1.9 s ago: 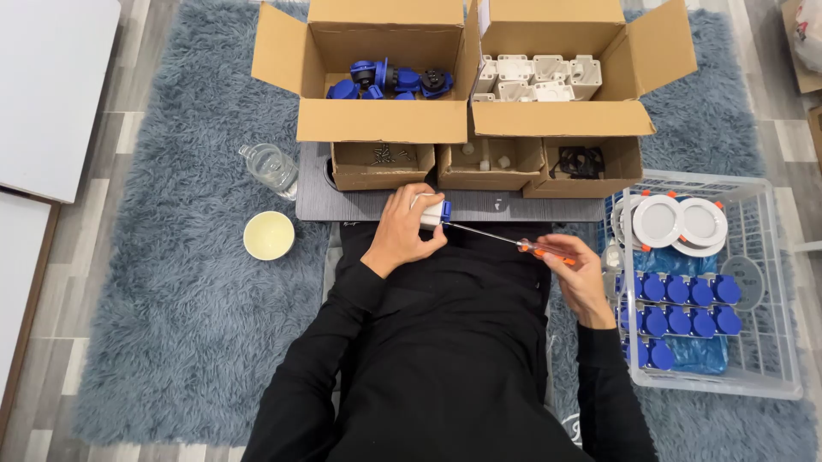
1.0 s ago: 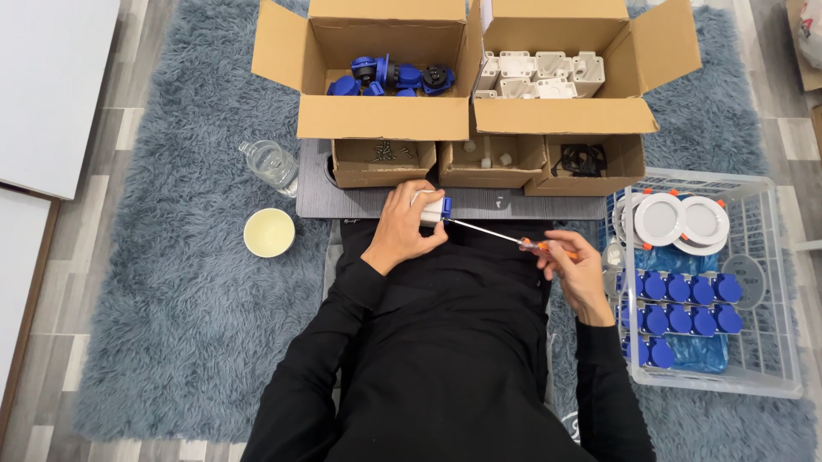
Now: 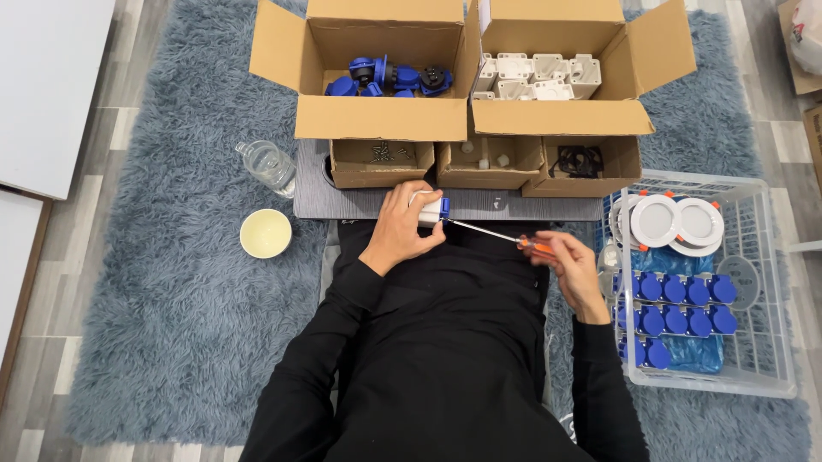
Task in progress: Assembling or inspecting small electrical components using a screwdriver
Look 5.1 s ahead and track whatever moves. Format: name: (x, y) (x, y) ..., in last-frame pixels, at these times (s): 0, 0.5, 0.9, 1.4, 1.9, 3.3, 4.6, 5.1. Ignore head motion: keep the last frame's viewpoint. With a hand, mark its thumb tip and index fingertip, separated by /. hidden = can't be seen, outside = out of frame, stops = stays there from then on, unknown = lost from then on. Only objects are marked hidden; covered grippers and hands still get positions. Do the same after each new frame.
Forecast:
orange-handled screwdriver: (523, 243) (525, 238) (525, 240) (524, 241) (525, 241) (531, 238) (539, 221) (534, 228)
left hand: (441, 224)/(440, 192) (442, 223)/(441, 191) (442, 223)/(441, 191) (441, 222)/(440, 191) (441, 221)/(440, 191) (451, 215)/(455, 203) (442, 228)/(442, 188) (435, 223)/(443, 199)
right hand: (552, 237)/(539, 229) (548, 247)/(554, 232) (551, 244)/(552, 232) (553, 243)/(553, 230) (553, 240)/(550, 230) (559, 244)/(558, 236) (581, 234)/(573, 220) (581, 231)/(569, 224)

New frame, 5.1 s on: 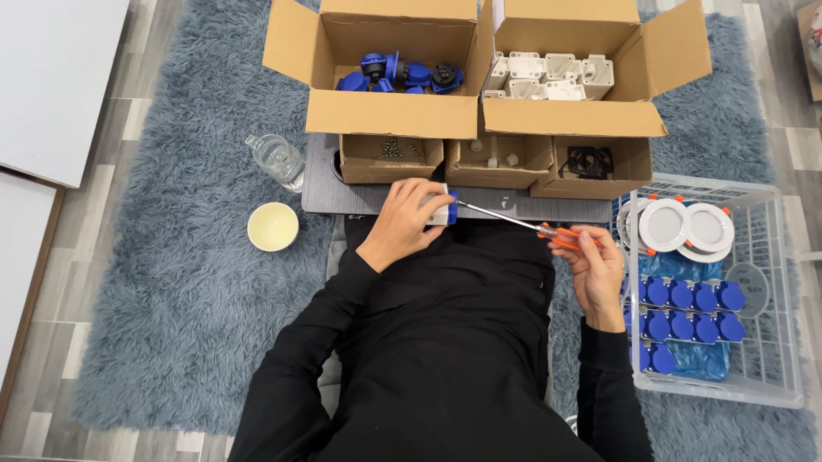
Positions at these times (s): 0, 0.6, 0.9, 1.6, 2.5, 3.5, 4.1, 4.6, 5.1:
orange-handled screwdriver: (541, 230) (533, 232) (533, 236) (527, 234) (518, 238) (525, 237) stops
left hand: (442, 222)/(451, 198) (451, 221)/(443, 211) (448, 216)/(443, 209) (448, 217)/(445, 207) (446, 206)/(445, 203) stops
right hand: (588, 234)/(577, 226) (575, 235)/(565, 229) (576, 236)/(565, 230) (565, 236)/(557, 229) (555, 227)/(536, 228) (561, 229)/(544, 226) (567, 230)/(546, 231) stops

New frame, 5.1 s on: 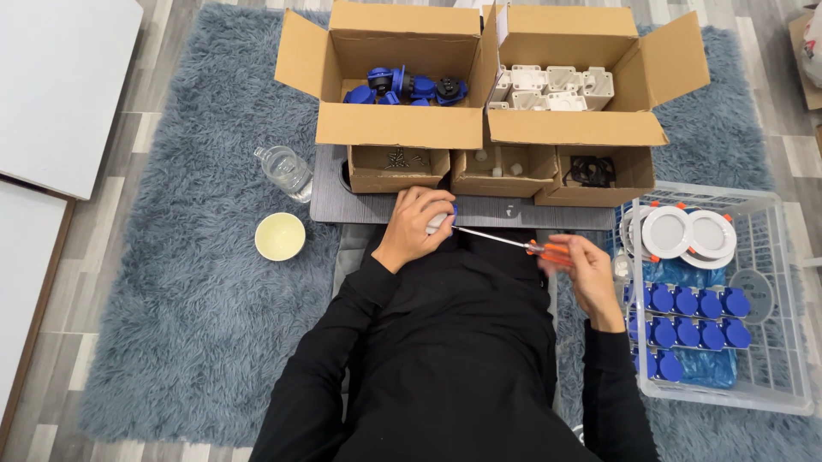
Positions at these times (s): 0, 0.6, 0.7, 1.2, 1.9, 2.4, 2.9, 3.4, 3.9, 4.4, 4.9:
orange-handled screwdriver: (530, 246) (531, 247) (531, 248) (531, 249) (532, 247) (532, 249) (538, 244) (547, 244) (548, 234) (540, 234) (537, 241)
left hand: (453, 217)/(453, 213) (453, 216)/(452, 213) (453, 216)/(453, 212) (453, 217)/(452, 212) (449, 229)/(454, 209) (447, 230)/(455, 204) (453, 221)/(456, 207) (428, 191)/(432, 188) (450, 230)/(447, 200) (446, 232)/(451, 199) (453, 236)/(449, 222)
right hand: (571, 237)/(551, 235) (565, 239)/(548, 238) (562, 241)/(551, 244) (566, 238)/(551, 243) (563, 241)/(554, 238) (568, 240)/(554, 236) (567, 247)/(566, 240) (579, 248)/(573, 242) (582, 248)/(578, 233) (588, 239)/(578, 230) (584, 239)/(574, 232)

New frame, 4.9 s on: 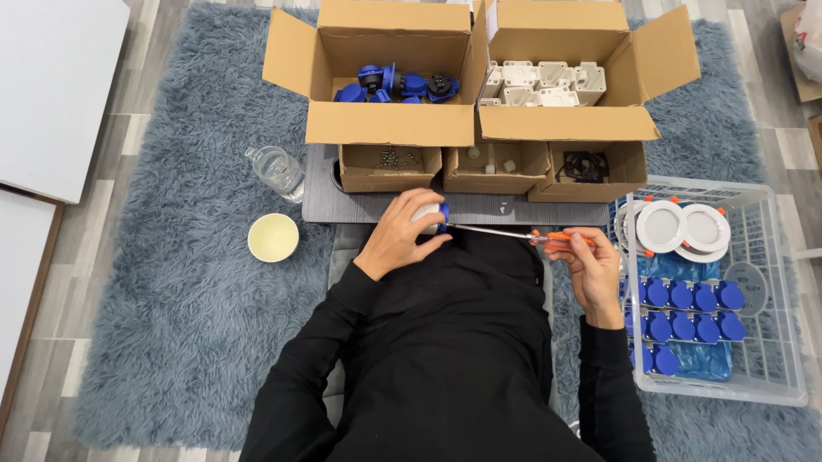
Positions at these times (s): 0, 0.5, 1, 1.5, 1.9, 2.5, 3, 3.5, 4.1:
right hand: (580, 236)/(570, 229) (568, 240)/(563, 232) (569, 241)/(564, 234) (565, 237)/(552, 234) (542, 251)/(543, 232) (553, 241)/(544, 231) (540, 253)/(547, 237) (543, 250)/(545, 235) (558, 246)/(550, 240)

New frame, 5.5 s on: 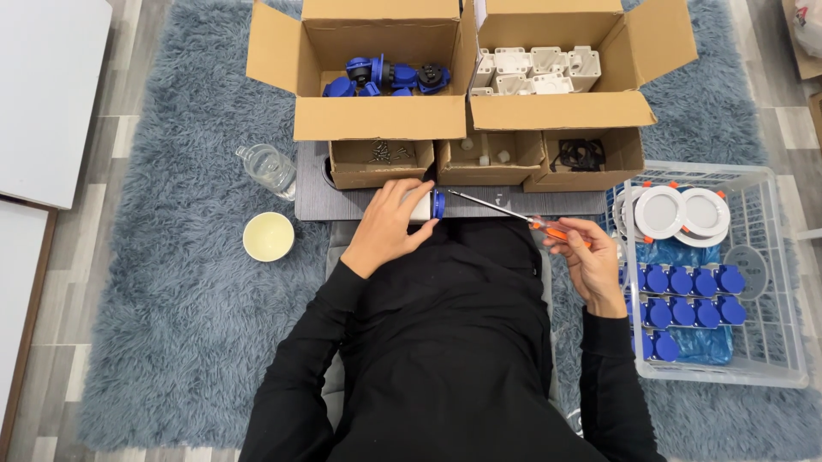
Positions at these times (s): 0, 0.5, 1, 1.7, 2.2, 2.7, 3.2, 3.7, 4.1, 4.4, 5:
orange-handled screwdriver: (533, 222) (530, 224) (527, 232) (523, 230) (520, 233) (520, 234) (522, 233) (528, 234) (520, 241) (499, 255) (470, 267)
left hand: (433, 220)/(432, 181) (428, 219)/(436, 199) (437, 217)/(437, 207) (432, 214)/(438, 207) (433, 213)/(437, 207) (433, 215)/(436, 210) (435, 214)/(436, 212) (445, 214)/(450, 207) (421, 193)/(423, 188) (388, 158)/(386, 152) (440, 222)/(447, 194)
right hand: (573, 230)/(563, 218) (574, 225)/(561, 217) (570, 228)/(559, 223) (559, 231)/(554, 223) (552, 228)/(540, 223) (548, 230)/(539, 225) (549, 234)/(544, 229) (558, 234)/(552, 229) (553, 239)/(545, 234) (528, 249)/(521, 245) (489, 277)/(486, 265)

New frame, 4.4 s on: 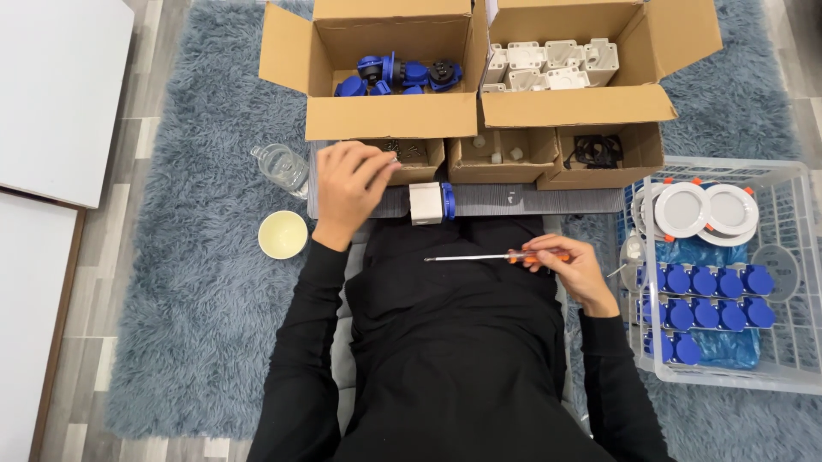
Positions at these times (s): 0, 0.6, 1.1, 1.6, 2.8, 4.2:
orange-handled screwdriver: (510, 257) (481, 269) (476, 279) (475, 277) (481, 279) (472, 278)
blue socket insert with cap: (448, 201) (449, 202) (443, 205) (436, 202) (466, 255) (423, 228)
left hand: (397, 160)/(395, 154) (450, 223)/(456, 195) (434, 227)/(450, 207) (441, 225)/(450, 197) (478, 276)/(473, 256) (426, 225)/(418, 212)
right hand: (540, 250)/(532, 246) (500, 278)/(496, 267) (494, 278)/(490, 269) (494, 277)/(488, 268) (489, 239)/(477, 236) (482, 283)/(482, 266)

